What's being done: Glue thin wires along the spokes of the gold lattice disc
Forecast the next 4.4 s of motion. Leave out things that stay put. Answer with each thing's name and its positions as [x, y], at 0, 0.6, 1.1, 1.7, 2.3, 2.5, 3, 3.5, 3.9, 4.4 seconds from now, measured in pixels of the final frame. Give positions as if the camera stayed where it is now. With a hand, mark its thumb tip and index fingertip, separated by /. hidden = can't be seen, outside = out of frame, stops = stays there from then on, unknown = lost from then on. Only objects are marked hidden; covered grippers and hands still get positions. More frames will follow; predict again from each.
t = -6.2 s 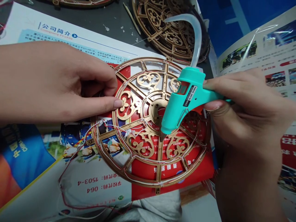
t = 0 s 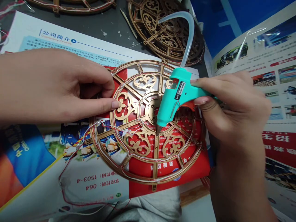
teal hot glue gun: [178, 94] [178, 93] [205, 67] hidden [154, 25] [147, 29] [142, 39] [144, 37] [144, 36] [161, 26]
right hand: [195, 95]/[188, 85] [194, 96]/[188, 86] [215, 82]/[217, 65] unknown

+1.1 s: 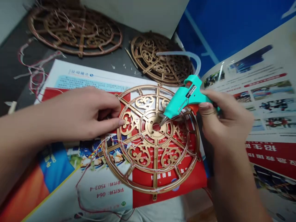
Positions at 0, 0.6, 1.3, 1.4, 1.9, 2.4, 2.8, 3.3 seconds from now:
teal hot glue gun: [187, 96] outside [150, 64] [145, 65] [142, 71] [144, 70] [144, 70] [156, 62]
right hand: [198, 104]/[197, 92] outside/[234, 53] [155, 75]/[162, 75] [150, 78]/[158, 79] [149, 78]/[156, 77] [147, 78]/[156, 78] [148, 78]/[155, 78] [159, 70]/[166, 74]

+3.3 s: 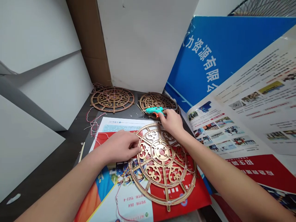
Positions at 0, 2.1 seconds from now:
left hand: [141, 150]/[132, 150] [88, 157]/[77, 159]
right hand: [158, 114]/[163, 115] [200, 155]/[202, 155]

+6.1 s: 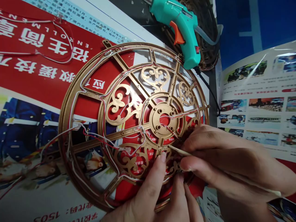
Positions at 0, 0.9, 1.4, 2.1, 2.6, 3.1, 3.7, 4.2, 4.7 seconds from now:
thin wooden stick: [222, 171] [221, 174] [235, 181] [219, 173] [221, 175] [222, 164] [224, 152] [218, 155] hidden
right hand: [183, 165]/[183, 162] [180, 178]/[190, 165] [188, 180]/[185, 163] [176, 168]/[179, 158] [176, 170]/[181, 164] unknown

